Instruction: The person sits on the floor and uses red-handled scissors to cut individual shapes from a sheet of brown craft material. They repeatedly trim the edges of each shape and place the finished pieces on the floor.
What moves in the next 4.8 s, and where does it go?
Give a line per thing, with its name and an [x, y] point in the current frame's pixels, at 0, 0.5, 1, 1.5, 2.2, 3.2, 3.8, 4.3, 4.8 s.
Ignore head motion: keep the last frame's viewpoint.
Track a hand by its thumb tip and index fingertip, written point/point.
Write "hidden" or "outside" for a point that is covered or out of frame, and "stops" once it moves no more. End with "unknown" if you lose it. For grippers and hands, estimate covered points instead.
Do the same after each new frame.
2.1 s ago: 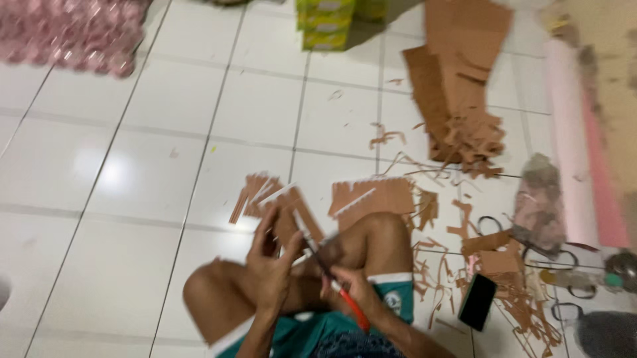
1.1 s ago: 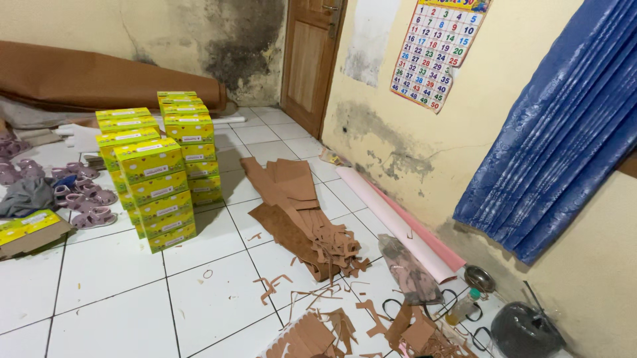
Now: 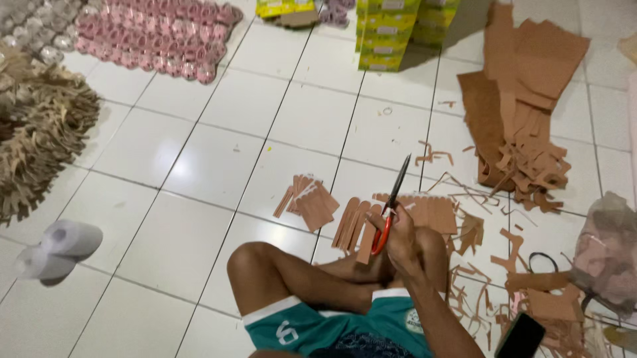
red-handled scissors: [388, 211] [366, 216] [354, 272] [353, 273] [360, 274] stops
small brown scalloped piece: [356, 227] [325, 216] [290, 200] [299, 203] [313, 211] [317, 221] [291, 205] [296, 205] [300, 207]
left hand: outside [334, 238]/[329, 219] [312, 220]/[297, 194] [321, 223]/[305, 196] [330, 228]/[315, 198] [339, 242]/[322, 209] [315, 217]/[294, 190] [321, 221]/[299, 191] [326, 223]/[304, 193]
right hand: [371, 214]/[378, 206] [350, 224]/[354, 213] [343, 273]/[337, 272] [341, 275]/[338, 271] [343, 275]/[343, 276] [347, 273]/[345, 279] [342, 280]/[342, 274] [341, 276]/[342, 276] [343, 276]/[346, 279]

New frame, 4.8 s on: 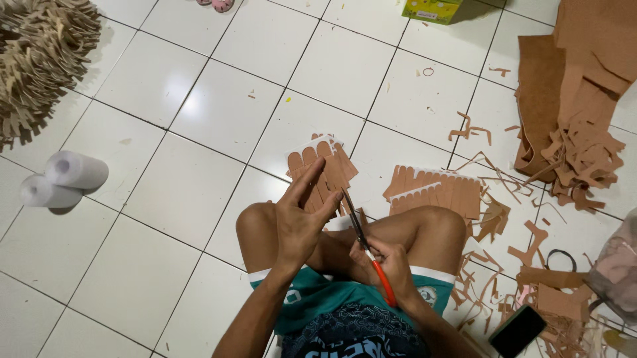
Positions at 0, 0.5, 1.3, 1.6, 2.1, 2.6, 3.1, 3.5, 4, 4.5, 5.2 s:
red-handled scissors: [368, 252] [374, 252] [374, 252] [395, 255] [423, 265] [420, 264] [408, 264] [360, 260] [375, 251] [398, 247] [375, 260]
small brown scalloped piece: [317, 177] [329, 191] [337, 203] [335, 165] [333, 164] [323, 149] stops
brown scalloped sheet: [416, 198] [416, 198] [416, 198] [416, 198] [416, 198] [429, 198] [373, 173] [340, 192] [373, 221] [356, 232] [341, 171]
left hand: [344, 197]/[323, 160] [353, 206]/[335, 168] [356, 211]/[342, 174] [356, 167]/[343, 136] [355, 186]/[357, 169] [409, 198]/[406, 188] [362, 163]/[362, 164] [327, 186]/[325, 182] [355, 210]/[357, 207] [361, 212]/[362, 210] [332, 185]/[326, 159]
right hand: [351, 251]/[354, 253] [359, 250]/[358, 257] [359, 250]/[353, 253] [384, 248]/[377, 257] [413, 249]/[402, 259] [409, 246]/[398, 256] [394, 248]/[394, 270] [344, 253]/[340, 251] [370, 254]/[363, 231] [381, 233]/[379, 247] [361, 257]/[359, 252]

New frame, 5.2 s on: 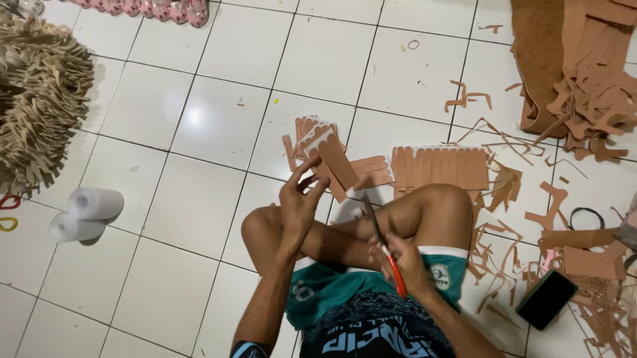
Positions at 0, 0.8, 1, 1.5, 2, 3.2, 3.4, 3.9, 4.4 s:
brown scalloped sheet: [331, 164] [344, 171] [344, 170] [346, 172] [355, 184] [330, 166] [331, 167] [335, 168] [338, 168]
left hand: [328, 179]/[318, 154] [341, 199]/[328, 159] [342, 200]/[327, 159] [343, 201]/[329, 160] [352, 207]/[341, 166] [327, 181]/[311, 154] [329, 186]/[311, 156] [335, 191]/[316, 158] [342, 194]/[321, 161]
right hand: [368, 245]/[367, 240] [366, 252]/[360, 249] [367, 253]/[360, 250] [365, 252]/[367, 255] [367, 249]/[370, 257] [370, 254]/[367, 251] [365, 252]/[361, 244] [359, 249]/[359, 243] [362, 247]/[364, 246]

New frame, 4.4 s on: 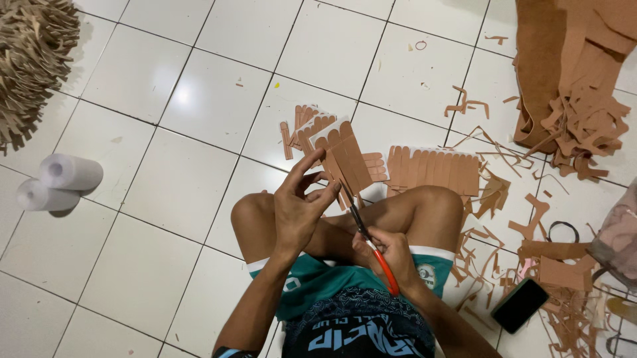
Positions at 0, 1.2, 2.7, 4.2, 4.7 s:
brown scalloped sheet: [341, 160] [360, 181] [330, 156] [350, 186] [308, 153]
left hand: [341, 188]/[323, 152] [352, 199]/[335, 163] [339, 185]/[319, 147] [348, 196]/[333, 161] [319, 171]/[302, 142]

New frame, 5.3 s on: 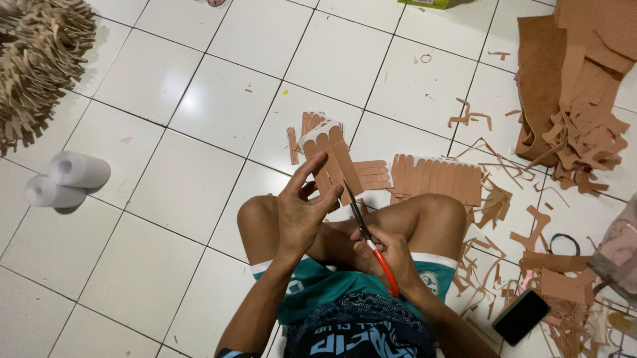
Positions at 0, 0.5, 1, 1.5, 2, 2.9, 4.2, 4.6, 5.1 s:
brown scalloped sheet: [331, 164] [335, 168] [336, 168] [347, 179] [351, 190] [310, 163] [332, 181] [333, 185] [339, 191]
left hand: [342, 189]/[324, 154] [344, 191]/[327, 156] [345, 193]/[330, 159] [351, 199]/[336, 163] [353, 202]/[341, 168] [325, 179]/[304, 148] [346, 195]/[330, 160] [348, 195]/[330, 158] [350, 198]/[333, 164]
right hand: [354, 244]/[355, 238] [359, 243]/[360, 249] [356, 243]/[358, 245] [361, 243]/[361, 249] [360, 243]/[357, 243] [358, 246]/[356, 241] [356, 239]/[355, 243] [358, 242]/[357, 247] [358, 241]/[372, 256]

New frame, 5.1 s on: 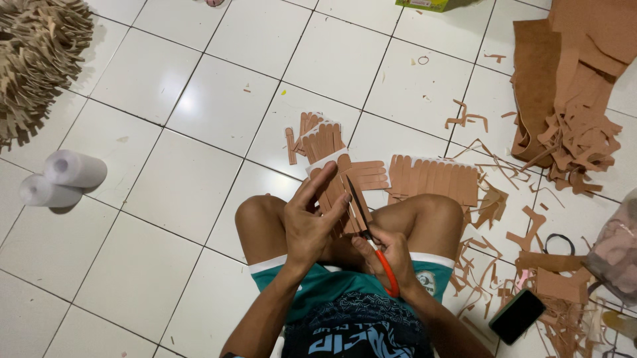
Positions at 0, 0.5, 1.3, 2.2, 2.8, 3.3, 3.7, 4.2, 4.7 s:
red-handled scissors: [372, 244] [368, 244] [364, 245] [370, 243] [374, 240] [375, 246] [408, 254] [395, 221] [384, 207]
brown scalloped sheet: [337, 191] [331, 184] [312, 171] [326, 180] [336, 189] [331, 179] [322, 145] stops
left hand: [349, 197]/[332, 163] [344, 185]/[326, 153] [336, 186]/[315, 149] [347, 198]/[329, 160] [358, 209]/[340, 170] [355, 191]/[336, 154] [326, 175]/[318, 162] [352, 187]/[351, 172] [361, 170]/[364, 161]
right hand: [357, 240]/[370, 255] [355, 242]/[355, 249] [350, 246]/[349, 240] [353, 241]/[354, 243] [357, 238]/[352, 237] [363, 244]/[359, 247] [397, 236]/[389, 252] [383, 193]/[376, 212] [380, 180]/[358, 195]

